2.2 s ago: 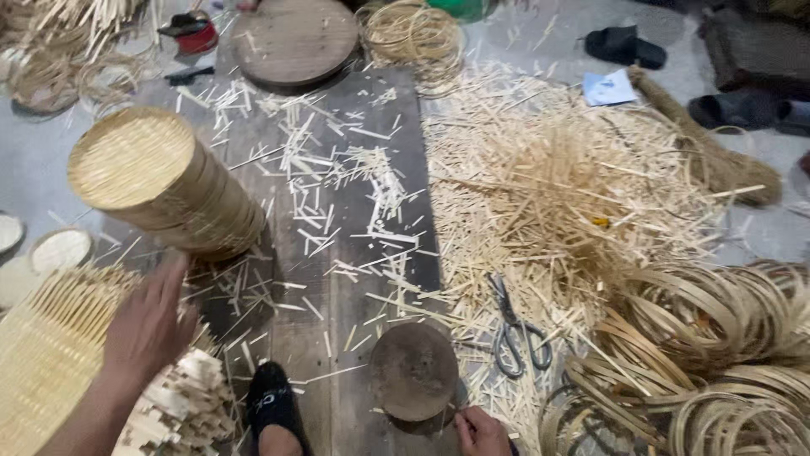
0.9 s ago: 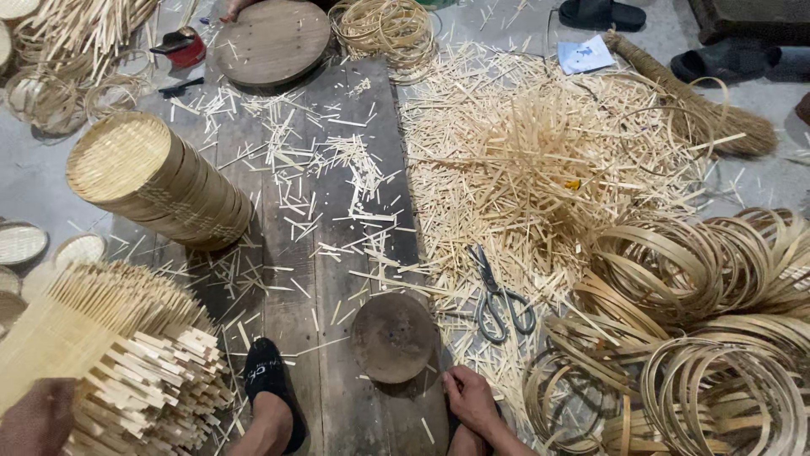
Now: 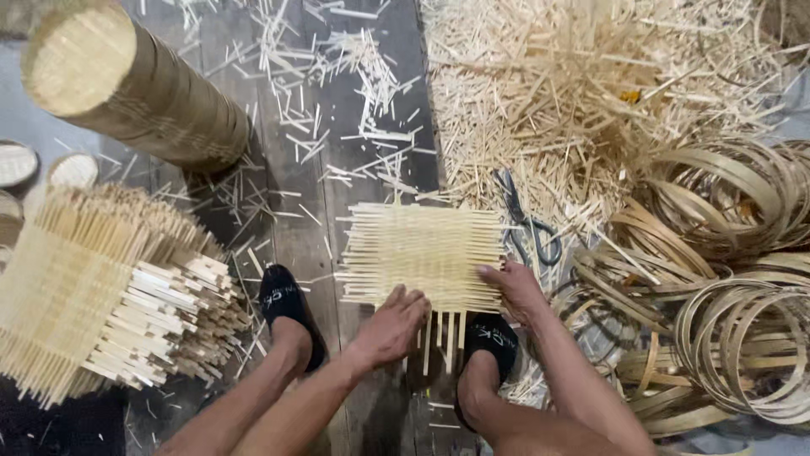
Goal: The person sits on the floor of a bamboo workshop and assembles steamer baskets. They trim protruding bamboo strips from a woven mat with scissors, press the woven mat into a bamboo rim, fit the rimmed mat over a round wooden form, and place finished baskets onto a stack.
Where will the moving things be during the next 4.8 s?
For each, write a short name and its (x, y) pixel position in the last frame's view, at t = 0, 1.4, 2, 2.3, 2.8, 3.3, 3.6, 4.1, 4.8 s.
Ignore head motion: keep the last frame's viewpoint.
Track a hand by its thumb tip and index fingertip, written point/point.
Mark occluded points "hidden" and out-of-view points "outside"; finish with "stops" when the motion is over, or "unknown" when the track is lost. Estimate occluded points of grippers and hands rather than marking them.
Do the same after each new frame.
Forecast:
woven bamboo mat: (424, 257) (418, 260) (416, 265) (411, 266) (389, 269) (398, 267) (414, 272) stops
thin bamboo rim hoop: hidden hidden hidden hidden hidden (725, 344) (740, 341) (456, 249) (433, 299)
left hand: (421, 315)/(426, 296) (400, 304)/(428, 273) (412, 301)/(430, 273) (407, 299)/(425, 274) (391, 306)/(409, 275) (390, 307)/(404, 271) (429, 277)/(419, 238) (368, 184)/(389, 208) (373, 214)/(355, 243)
right hand: (483, 263)/(481, 266) (459, 271)/(462, 259) (413, 219)/(418, 205) (405, 219)/(412, 215) (387, 219)/(389, 209) (706, 295)/(724, 309) (741, 315)/(747, 323) (554, 285)/(569, 210) (471, 226)/(496, 258)

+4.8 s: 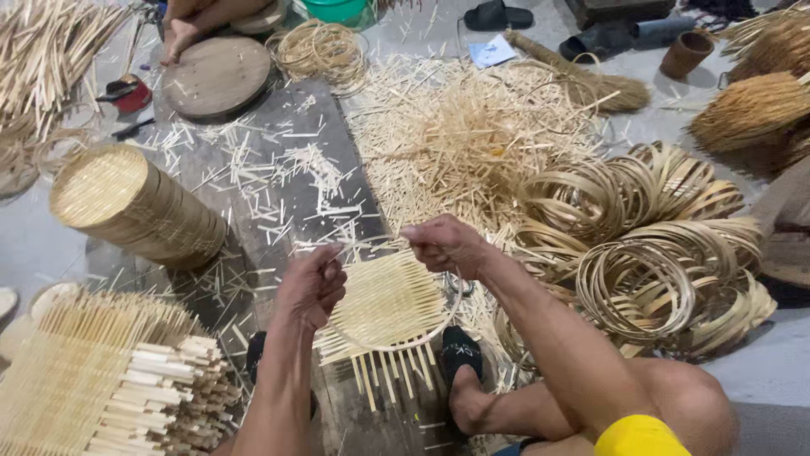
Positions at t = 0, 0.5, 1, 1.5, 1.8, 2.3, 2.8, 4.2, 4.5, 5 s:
woven bamboo mat: (382, 301) (382, 301) (382, 301) (382, 301) (382, 301) (382, 301) (382, 301) (383, 284) (376, 289) (379, 295)
thin bamboo rim hoop: (394, 294) (397, 280) (392, 273) (390, 297) (388, 300) (384, 300) (387, 303) (390, 296) (384, 298) (386, 305)
left hand: (337, 241)/(327, 264) (323, 244)/(323, 265) (333, 247)/(329, 263) (347, 296)/(341, 288) (347, 307)/(342, 299) (346, 311)/(339, 305) (349, 313)/(341, 307) (373, 261)/(373, 256) (373, 265)/(377, 266) (373, 267)/(372, 276)
right hand: (408, 232)/(431, 252) (429, 210)/(446, 237) (435, 217)/(453, 241) (420, 274)/(426, 271) (421, 285)/(427, 276) (419, 283)/(423, 275) (421, 285)/(423, 278) (381, 357)/(370, 320) (381, 281)/(378, 271) (385, 257)/(389, 264)

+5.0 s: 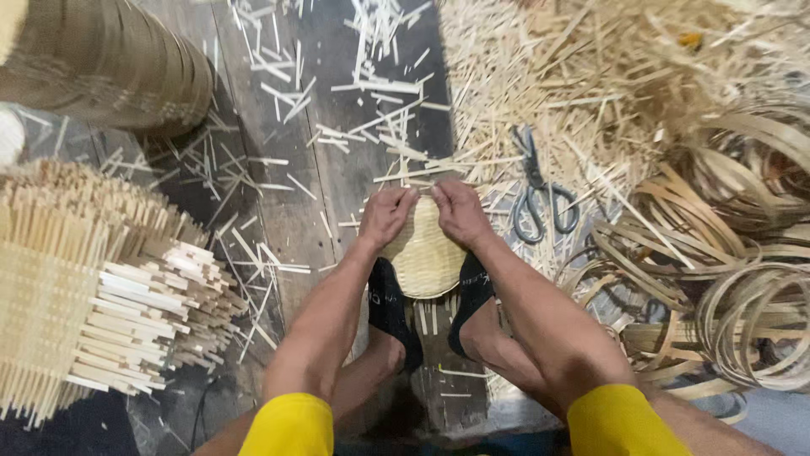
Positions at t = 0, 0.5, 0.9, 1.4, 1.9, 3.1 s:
woven bamboo mat: (425, 244) (438, 222) (418, 245) (420, 244) (421, 232) (427, 243)
thin bamboo rim hoop: (425, 243) (437, 222) hidden hidden hidden hidden
metal scissors: (537, 186) (537, 186) (537, 186) (539, 201) (517, 270) (503, 223)
left hand: (419, 191)/(413, 197) (444, 221)/(421, 191) (427, 307)/(434, 287) (447, 266)/(435, 217) (452, 243)/(413, 210) (441, 269)/(434, 214)
right hand: (438, 183)/(440, 192) (639, 219)/(644, 231) (521, 243)/(529, 233) (530, 236)/(549, 210) (503, 282)/(523, 270) (524, 216)/(528, 207)

